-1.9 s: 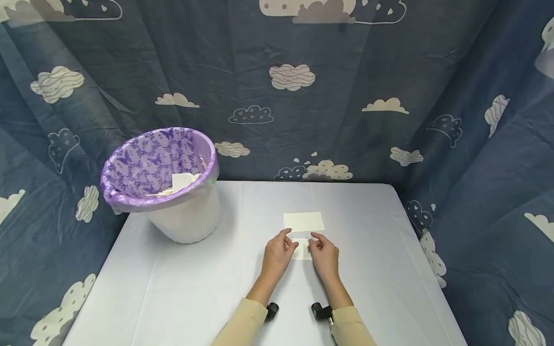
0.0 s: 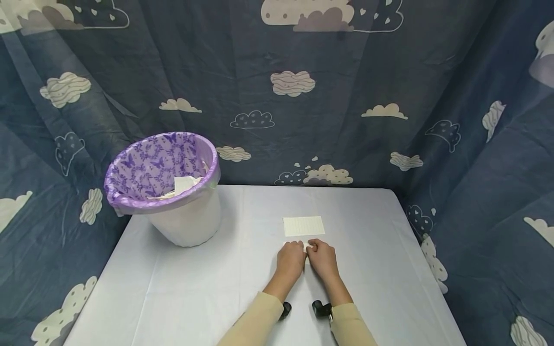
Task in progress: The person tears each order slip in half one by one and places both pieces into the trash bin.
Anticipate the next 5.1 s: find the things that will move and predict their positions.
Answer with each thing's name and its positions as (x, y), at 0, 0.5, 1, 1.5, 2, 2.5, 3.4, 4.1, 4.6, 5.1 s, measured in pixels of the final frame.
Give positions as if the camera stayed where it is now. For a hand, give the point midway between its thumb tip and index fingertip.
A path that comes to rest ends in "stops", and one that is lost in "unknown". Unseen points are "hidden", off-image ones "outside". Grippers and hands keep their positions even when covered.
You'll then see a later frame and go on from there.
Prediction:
white paper order slip: (306, 249) (306, 250) (304, 251) (304, 252) (290, 239) (280, 237) (275, 236) stops
left hand: (310, 249) (310, 251) (308, 251) (309, 245) (300, 235) (292, 235) (290, 230) (289, 228) (287, 226) (285, 225)
right hand: (317, 244) (316, 247) (314, 248) (313, 246) (304, 233) (295, 235) (292, 230) stops

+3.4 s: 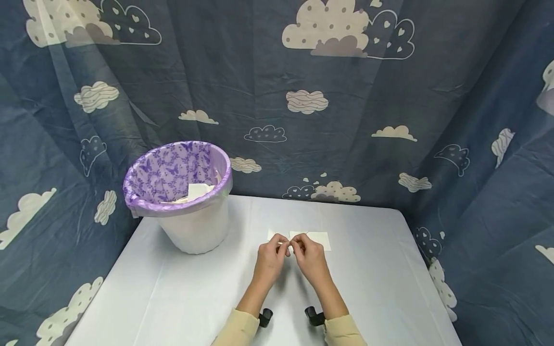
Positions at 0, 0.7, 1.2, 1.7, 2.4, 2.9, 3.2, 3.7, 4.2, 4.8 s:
white paper order slip: (287, 243) (284, 240) (286, 239) (287, 241) (290, 235) (289, 234) (285, 231) (281, 228) (267, 221) (256, 210)
torn half of white slip: hidden hidden hidden hidden hidden hidden hidden hidden (297, 232) (296, 217)
left hand: (297, 242) (296, 240) (295, 238) (293, 237) (286, 230) (281, 231) (278, 231) (274, 231) (269, 229) (262, 219)
right hand: (299, 242) (298, 239) (299, 237) (299, 238) (303, 237) (306, 239) (307, 239) (309, 240) (311, 239) (305, 226)

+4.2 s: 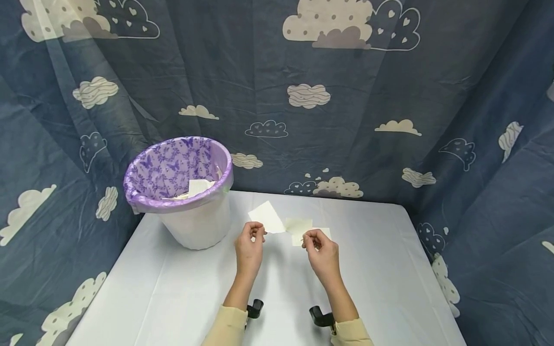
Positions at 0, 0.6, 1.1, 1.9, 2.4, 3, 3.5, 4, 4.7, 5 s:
white paper order slip: (267, 218) (257, 207) (220, 172) (174, 156) (201, 185) stops
torn half of white slip: (299, 229) (297, 214) (266, 175) (207, 154) (196, 188) hidden hidden hidden hidden hidden
left hand: (270, 226) (263, 216) (226, 185) (182, 168) (181, 169) (199, 173) (264, 196) (301, 217) (313, 227) (314, 229)
right hand: (313, 236) (306, 222) (275, 187) (215, 169) (205, 175) (237, 175) (285, 200) (317, 219) (323, 227) (322, 227)

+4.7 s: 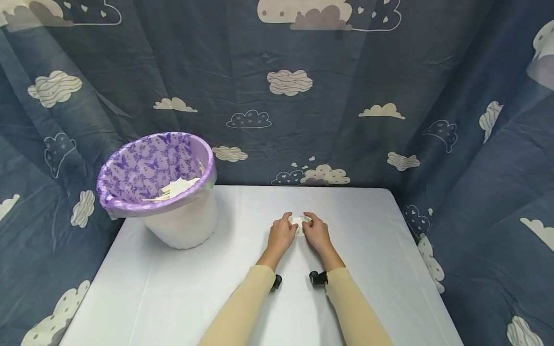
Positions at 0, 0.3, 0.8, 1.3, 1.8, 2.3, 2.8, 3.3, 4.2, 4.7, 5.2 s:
white paper order slip: (298, 226) (299, 225) (298, 223) (298, 228) (288, 228) (281, 226) (277, 230) (276, 235) (278, 240) (276, 239) (274, 239)
left hand: (302, 218) (303, 219) (302, 220) (302, 223) (295, 220) (289, 218) (286, 219) (284, 224) (286, 227) (283, 226) (281, 225)
right hand: (312, 216) (311, 217) (311, 219) (307, 221) (300, 221) (293, 218) (290, 219) (288, 224) stops

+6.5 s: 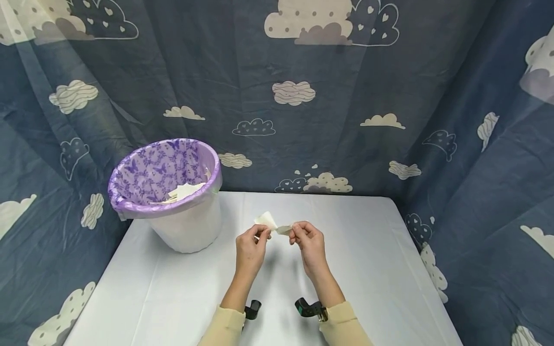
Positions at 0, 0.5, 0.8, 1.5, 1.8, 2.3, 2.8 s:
white paper order slip: (275, 226) (274, 226) (274, 224) (252, 219) (255, 217) (247, 202) (210, 182)
torn half of white slip: hidden hidden hidden (298, 218) (299, 216) (288, 201) (255, 170)
left hand: (278, 229) (272, 227) (269, 226) (266, 225) (266, 225) (259, 210) (227, 193)
right hand: (300, 226) (298, 226) (299, 226) (305, 224) (306, 223) (295, 207) (266, 182)

